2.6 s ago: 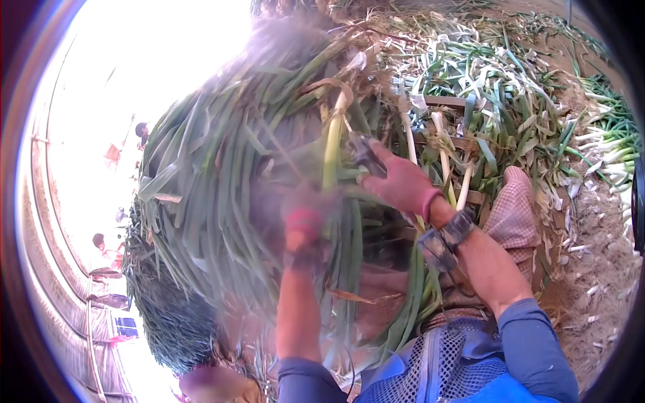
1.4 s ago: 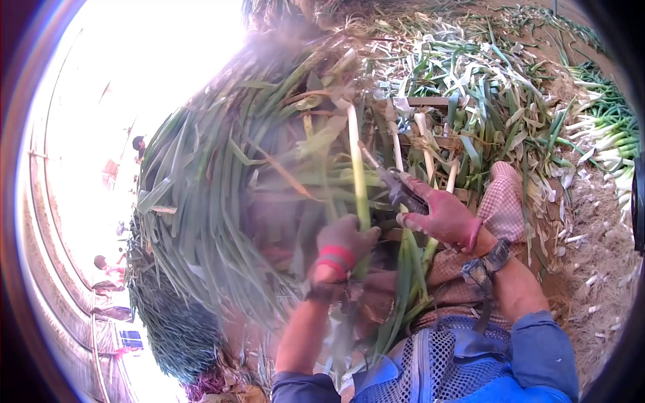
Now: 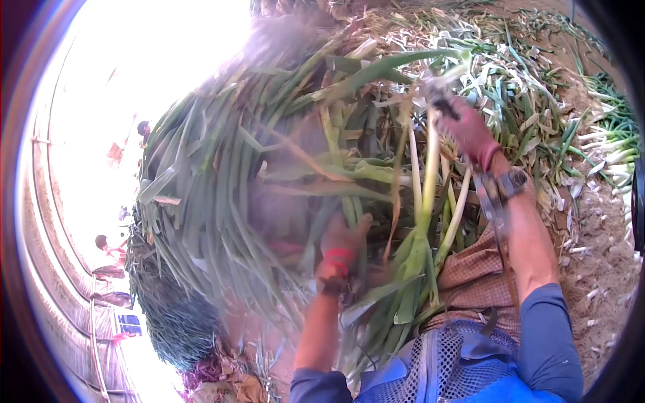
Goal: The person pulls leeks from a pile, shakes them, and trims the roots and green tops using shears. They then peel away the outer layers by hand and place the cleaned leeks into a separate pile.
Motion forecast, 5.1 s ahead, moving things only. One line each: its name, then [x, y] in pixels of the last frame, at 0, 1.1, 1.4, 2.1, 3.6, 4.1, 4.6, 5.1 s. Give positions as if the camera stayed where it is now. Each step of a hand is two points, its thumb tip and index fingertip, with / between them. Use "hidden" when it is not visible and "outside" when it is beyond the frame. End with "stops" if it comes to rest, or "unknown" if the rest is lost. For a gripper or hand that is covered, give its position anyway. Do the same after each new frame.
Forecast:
dark hand tool with a thin metal tip: [437, 98] [354, 135] [360, 145] [387, 192] hidden [416, 200] [403, 191] [382, 159]
slender curved leek: [343, 186] [346, 194] [349, 198] [400, 237] [397, 219] stops
small green leek: hidden hidden hidden hidden [431, 212] [407, 42] hidden hidden
thick leek with broad leaves: hidden hidden hidden [335, 150] [335, 150] [338, 141] [351, 149] [345, 175]
left hand: [366, 215]/[348, 212] [360, 225]/[360, 227] [373, 246]/[375, 248] [413, 294]/[401, 297] [418, 248]/[422, 239] [346, 150]/[331, 140] [360, 162]/[345, 156] [353, 188]/[338, 181]
right hand: [435, 118]/[437, 98] [357, 154]/[360, 118] [365, 164]/[369, 126] [400, 219]/[396, 175] [446, 224]/[446, 192] [425, 227]/[426, 188] [406, 218]/[409, 177] [387, 181]/[392, 147]

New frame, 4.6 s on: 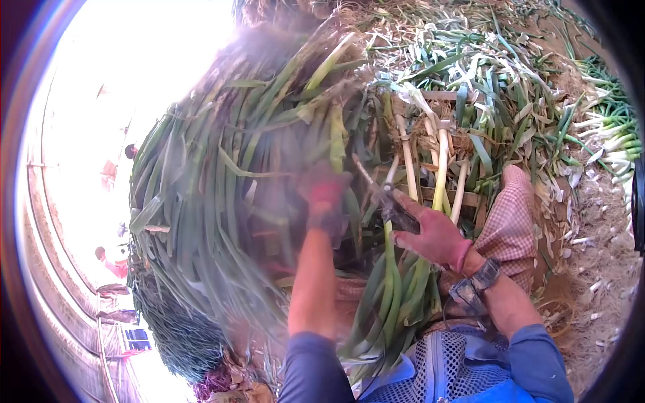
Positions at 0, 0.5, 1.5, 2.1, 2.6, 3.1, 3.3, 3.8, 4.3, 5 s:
dark hand tool with a thin metal tip: [391, 206] [368, 172] [371, 172] [387, 250] [387, 212] [393, 174] [402, 188] [408, 195] [372, 168] [360, 108]
thick leek with broad leaves: [337, 161] [332, 189] [333, 218] [330, 220] [331, 213] [330, 183] [336, 195] [430, 236] [412, 243] [412, 243]
thin leek: hidden hidden hidden hidden hidden hidden hidden hidden [331, 136] [339, 118]
left hand: [346, 174]/[331, 168] [340, 202]/[326, 195] [340, 238]/[335, 236] [336, 231]/[331, 230] [338, 222]/[333, 223] [345, 196]/[331, 201] [347, 205]/[337, 210] [435, 264]/[418, 251] [333, 151]/[322, 138] [345, 141]/[327, 145]
right hand: [395, 234]/[398, 190] [374, 196]/[378, 157] [373, 197]/[382, 158] [403, 285]/[397, 237] [394, 239]/[397, 192] [398, 199]/[407, 160] [411, 212]/[412, 171] [416, 220]/[416, 180] [378, 191]/[381, 155] [360, 121]/[370, 99]

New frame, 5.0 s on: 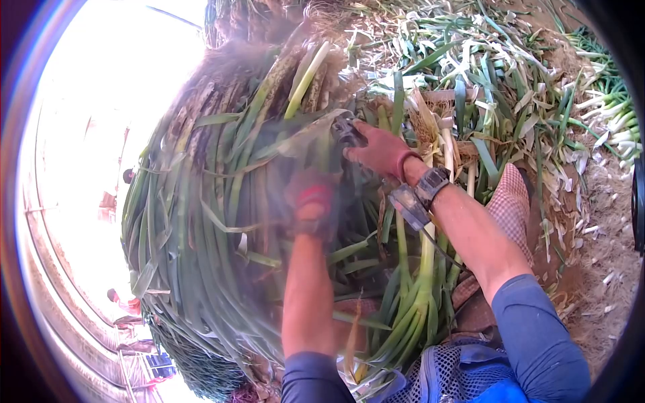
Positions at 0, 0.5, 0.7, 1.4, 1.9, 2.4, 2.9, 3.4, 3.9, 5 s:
dark hand tool with a thin metal tip: [348, 132] [373, 177] [382, 240] [352, 207] [336, 173] [363, 208] [360, 218] [366, 198] [388, 220] [400, 140]
thin leek: [322, 161] [344, 206] [360, 224] [389, 232] stops
leek with a long white stalk: hidden hidden hidden [312, 195] [311, 173] [327, 200] [329, 214] [344, 224] [357, 239] [393, 255]
left hand: [336, 171]/[317, 177] [353, 214]/[332, 222] [371, 238]/[348, 242] [331, 217]/[319, 204] [325, 190]/[311, 171] [339, 211]/[320, 212] [341, 221]/[322, 224] [358, 237]/[339, 239] [372, 254]/[352, 258] [402, 287]/[386, 284]
right hand: [349, 150]/[358, 118] [377, 195]/[382, 158] [393, 263]/[386, 218] [352, 226]/[358, 184] [339, 192]/[347, 157] [366, 230]/[374, 189] [367, 244]/[373, 203] [370, 219]/[376, 180] [393, 243]/[400, 199] [406, 159]/[397, 133]

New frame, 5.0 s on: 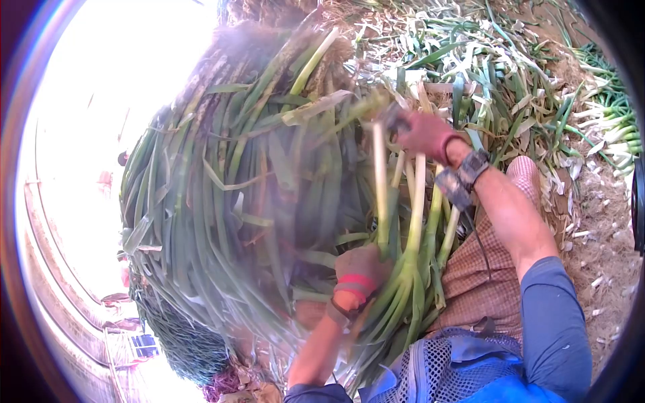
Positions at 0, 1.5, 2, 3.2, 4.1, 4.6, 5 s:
dark hand tool with a thin metal tip: [396, 119] [363, 160] [362, 121] [402, 161] [344, 178] [335, 122] [345, 98]
leek with a long white stalk: [383, 227] [410, 238] stops
slim pale green leek: hidden [336, 130] [344, 137] [386, 190] [410, 150] stops
long straight leek: hidden hidden hidden hidden [302, 166] [303, 144] [309, 133]
left hand: [389, 258]/[374, 256] [351, 147]/[332, 142] [353, 150]/[339, 154] [389, 214]/[375, 215] [321, 190]/[313, 180] [309, 159]/[297, 138] [305, 152]/[297, 145]
right hand: [400, 136]/[394, 114] [367, 175]/[373, 147] [364, 132]/[371, 108] [406, 178]/[412, 151] [347, 194]/[358, 157] [334, 137]/[347, 108] [342, 109]/[355, 85]

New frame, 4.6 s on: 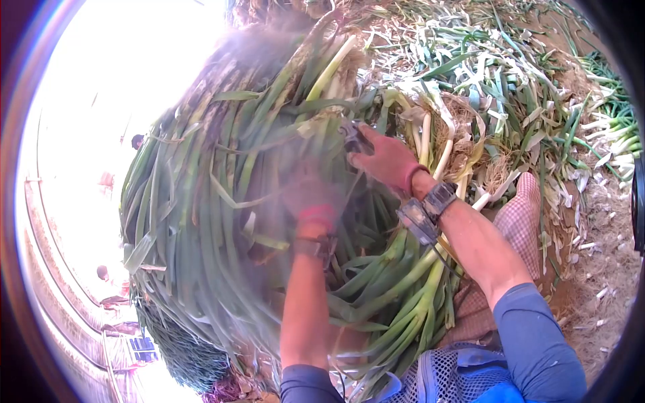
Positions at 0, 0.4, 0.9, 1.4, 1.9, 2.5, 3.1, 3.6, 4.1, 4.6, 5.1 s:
dark hand tool with a thin metal tip: [354, 138] [363, 112] [381, 219] [409, 187] [427, 171] [434, 188] [373, 198] [364, 164] [384, 130] [403, 170] [421, 220]
long straight leek: [321, 161] [325, 150] [341, 169] [352, 175] [368, 181] [417, 198] [390, 191] stops
slender leek with dry outer skin: hidden hidden hidden hidden hidden [370, 170] [329, 179] [317, 161] [324, 140] [338, 167] [364, 200]
left hand: [324, 176]/[312, 154] [319, 168]/[311, 160] [344, 183]/[329, 181] [354, 196]/[339, 196] [382, 204]/[364, 205] [431, 232]/[414, 232] [361, 209]/[358, 211] [323, 174]/[316, 158] [326, 159]/[319, 143] [336, 179]/[323, 173] [349, 217]/[336, 208]
right hand: [354, 155]/[365, 123] [361, 124]/[373, 97] [390, 248]/[393, 204] [412, 213]/[419, 175] [433, 194]/[440, 160] [441, 211]/[442, 171] [377, 225]/[382, 183] [363, 181]/[374, 154] [380, 140]/[392, 121] [403, 187]/[403, 161] [422, 249]/[419, 209]

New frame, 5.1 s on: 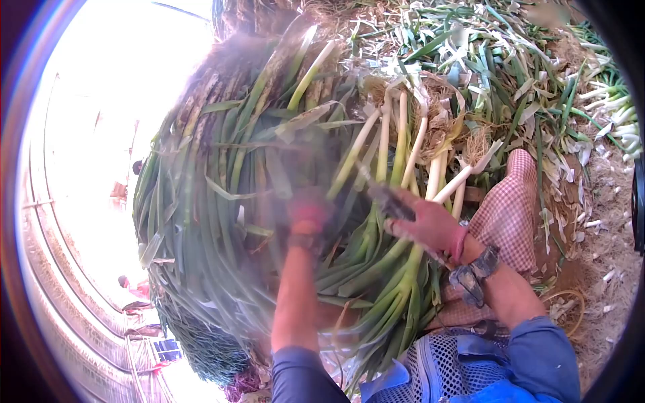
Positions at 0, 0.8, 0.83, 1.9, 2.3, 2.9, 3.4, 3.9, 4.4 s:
dark hand tool with a thin metal tip: [389, 201] [390, 195] [390, 195] [370, 205] [379, 193] [364, 161] [354, 119] [365, 132] [389, 164]
slender leek with dry outer skin: [336, 186] [373, 162] stops
leafy leek: hidden hidden hidden [304, 206] [323, 188] [327, 169] [338, 133] [343, 148] [358, 184]
left hand: [330, 204]/[320, 196] [344, 197]/[336, 190] [336, 198]/[327, 192] [312, 233]/[300, 237] [328, 266]/[315, 270] [340, 210]/[322, 195] [346, 151]/[329, 143] [353, 162]/[348, 156] [368, 204]/[358, 196]
right hand: [388, 229]/[388, 191] [395, 222]/[399, 180] [396, 223]/[398, 181] [376, 229]/[377, 189] [384, 220]/[385, 180] [371, 179]/[372, 148] [358, 135]/[363, 109] [369, 150]/[373, 121] [393, 181]/[399, 151]

